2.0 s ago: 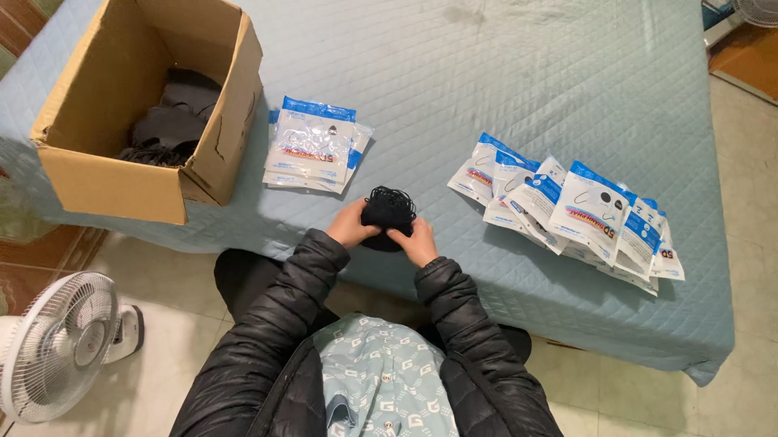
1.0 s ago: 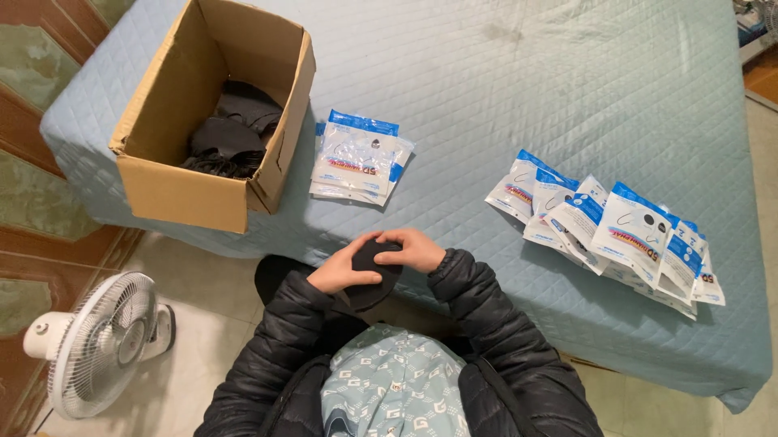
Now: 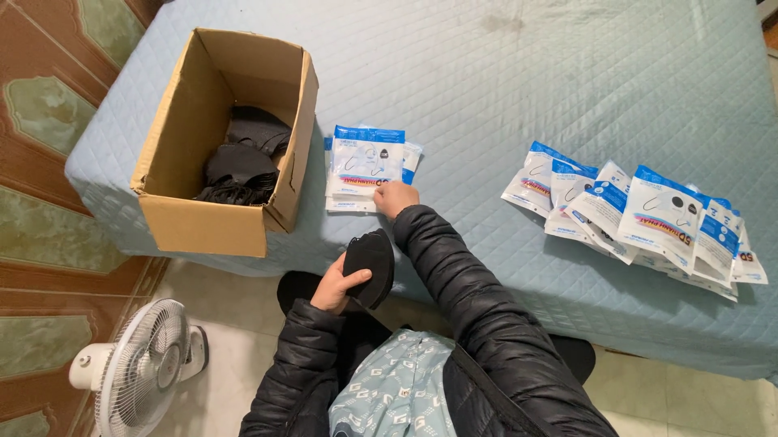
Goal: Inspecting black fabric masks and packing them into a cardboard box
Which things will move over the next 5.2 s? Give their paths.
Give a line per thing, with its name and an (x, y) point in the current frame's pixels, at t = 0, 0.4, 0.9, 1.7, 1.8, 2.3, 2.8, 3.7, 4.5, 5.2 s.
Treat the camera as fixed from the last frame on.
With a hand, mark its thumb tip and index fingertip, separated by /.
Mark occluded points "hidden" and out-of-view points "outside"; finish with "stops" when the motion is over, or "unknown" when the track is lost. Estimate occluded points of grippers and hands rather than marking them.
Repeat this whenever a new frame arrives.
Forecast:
stack of black masks: (370, 267) (370, 270) (422, 280) (440, 289) (437, 293) (431, 288) (427, 292) hidden hidden hidden
white and blue mask pouch: (367, 161) (410, 166) (436, 235) (490, 256) (491, 257) (496, 257) (486, 261) (465, 260) (464, 203) (535, 162)
left hand: (372, 272)/(365, 251) (372, 276)/(366, 253) (420, 284)/(417, 257) (447, 292)/(434, 248) (449, 292)/(436, 251) (440, 282)/(429, 252) (437, 282)/(426, 263) (452, 277)/(454, 277) (435, 273)/(440, 267) (385, 277)/(395, 258)
right hand: (374, 192)/(380, 201) (406, 185)/(407, 190) (432, 260)/(436, 261) (473, 267)/(473, 271) (466, 272)/(466, 276) (468, 275)/(467, 279) (454, 282)/(457, 285) (457, 285)/(459, 288) (480, 216)/(478, 218) (448, 221)/(444, 217)

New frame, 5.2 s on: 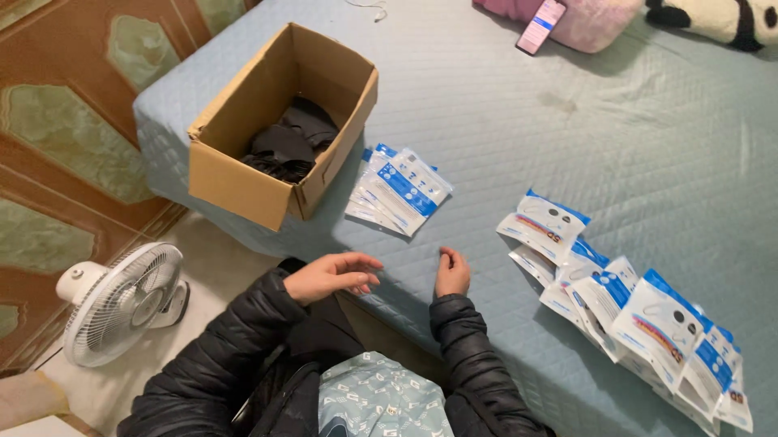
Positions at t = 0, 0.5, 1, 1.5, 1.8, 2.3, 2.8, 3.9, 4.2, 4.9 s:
stack of black masks: (282, 143) (282, 143) (284, 139) (285, 135) (283, 135) (302, 126) (303, 87) (438, 286) (472, 328) (477, 319)
left hand: (366, 278)/(381, 265) (271, 153)/(287, 138) (314, 158)/(320, 138) (310, 150)/(311, 137) (308, 136)/(306, 128) (294, 117)/(291, 118) (275, 89)/(286, 51) (423, 299)/(431, 272) (461, 341)/(480, 343) (456, 321)/(452, 297)
right hand: (445, 255)/(442, 250) (426, 259)/(425, 251) (426, 254)/(425, 247) (426, 257)/(424, 249) (425, 256)/(424, 248) (424, 254)/(423, 247) (422, 255)/(421, 246) (485, 317)/(466, 313) (516, 331)/(466, 311) (492, 321)/(479, 311)

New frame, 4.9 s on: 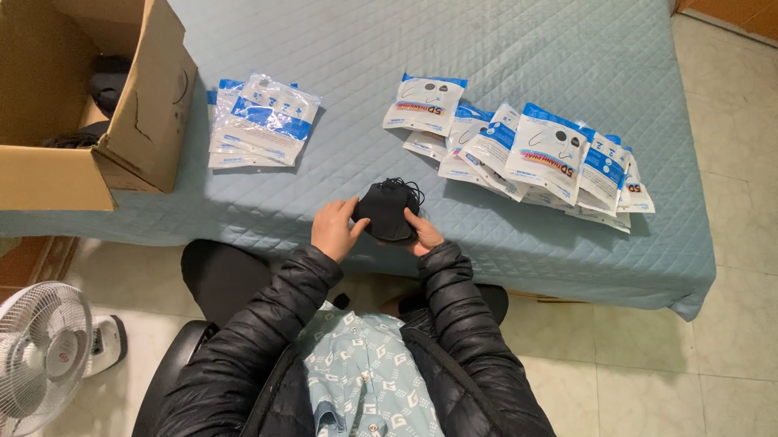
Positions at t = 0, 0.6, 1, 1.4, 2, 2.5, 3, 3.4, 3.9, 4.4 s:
stack of black masks: (389, 211) (408, 193) (407, 196) (408, 194) (405, 198) (408, 192) (406, 194) (402, 196) (413, 195) (408, 194)
black fabric mask: hidden (357, 154) (345, 185) (348, 173) (348, 173) (348, 173) hidden hidden hidden hidden
black fabric mask: hidden hidden hidden hidden hidden hidden hidden hidden (384, 189) (342, 192)
left hand: (367, 220)/(356, 200) (322, 172)/(321, 159) (318, 194)/(315, 180) (379, 206)/(376, 190) (376, 202)/(376, 196) (318, 186)/(315, 174) (328, 191)/(320, 175) (374, 201)/(367, 184) (357, 193)/(360, 184) (316, 198)/(315, 187)
right hand: (403, 207)/(391, 204) (427, 192)/(414, 189) (426, 191)/(409, 192) (415, 205)/(414, 185) (413, 205)/(413, 187) (422, 200)/(417, 188) (418, 202)/(414, 190) (411, 209)/(409, 192) (413, 204)/(410, 190) (423, 200)/(416, 190)

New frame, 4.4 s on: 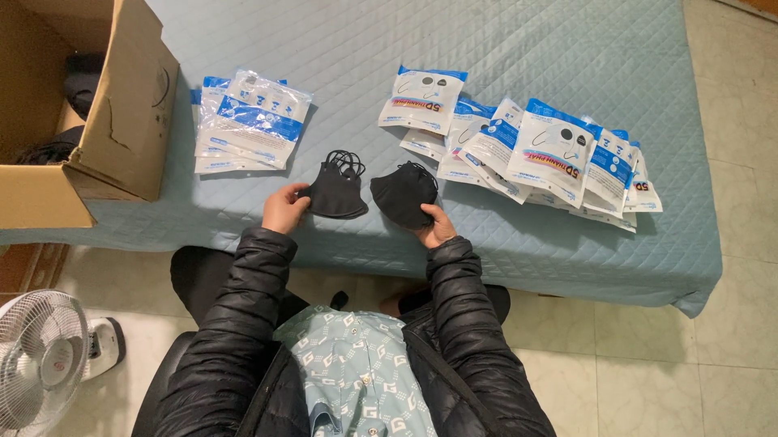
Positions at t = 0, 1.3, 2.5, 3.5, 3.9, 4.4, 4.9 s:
black fabric mask: (336, 194) (322, 184) hidden hidden hidden hidden hidden
black fabric mask: hidden (385, 198) (327, 184) (327, 184) hidden hidden hidden
black fabric mask: hidden hidden hidden (394, 180) (337, 188) stops
left hand: (309, 201)/(307, 188) (354, 199)/(357, 191) (351, 196)/(348, 174) (355, 187)/(359, 177) (310, 197)/(311, 184) (335, 190)/(332, 177) (371, 199)/(367, 174)

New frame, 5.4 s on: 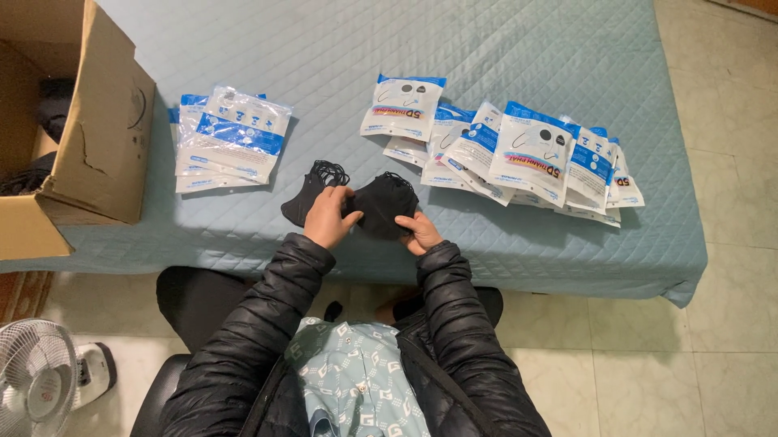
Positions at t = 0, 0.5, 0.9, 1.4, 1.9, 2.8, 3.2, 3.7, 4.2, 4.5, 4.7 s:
black fabric mask: hidden (376, 206) (343, 177) (321, 204) (307, 201) hidden hidden hidden hidden hidden hidden
black fabric mask: hidden hidden hidden hidden (366, 205) (312, 207) (310, 217) (310, 217) (310, 217) hidden hidden
black fabric mask: hidden hidden hidden hidden hidden hidden hidden hidden (342, 189) (315, 197) (317, 204)
left hand: (360, 215)/(351, 196) (351, 214)/(343, 203) (315, 187)/(313, 173) (298, 213)/(291, 199) (351, 208)/(344, 191) (286, 215)/(282, 203) (322, 210)/(319, 199) (348, 212)/(342, 193) (312, 191)/(310, 184) (287, 205)/(286, 194) (288, 210)/(285, 198)

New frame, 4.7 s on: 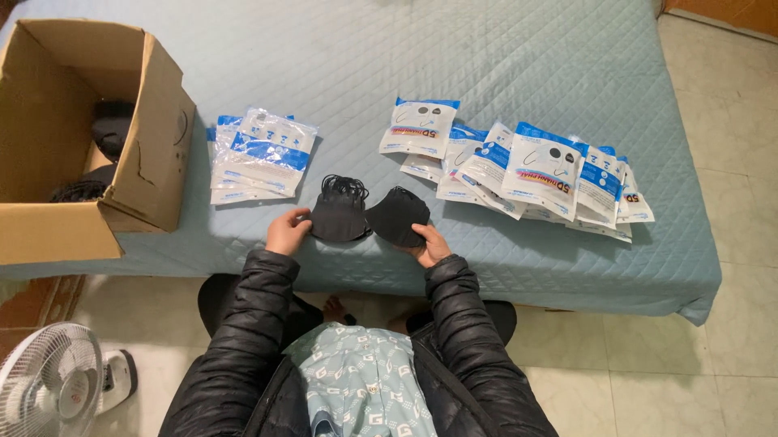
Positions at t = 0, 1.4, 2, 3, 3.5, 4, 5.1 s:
black fabric mask: hidden hidden hidden hidden (374, 212) (342, 210) (338, 200)
left hand: (312, 222)/(309, 210) (358, 222)/(356, 207) (318, 214)/(317, 202) (359, 219)/(353, 203) (344, 210)/(342, 204) (317, 213)/(316, 201) (358, 219)/(355, 212)
right hand: (413, 224)/(406, 217) (396, 226)/(396, 212) (413, 220)/(402, 216) (395, 226)/(394, 213) (399, 225)/(399, 214) (407, 224)/(405, 216) (395, 226)/(395, 213)

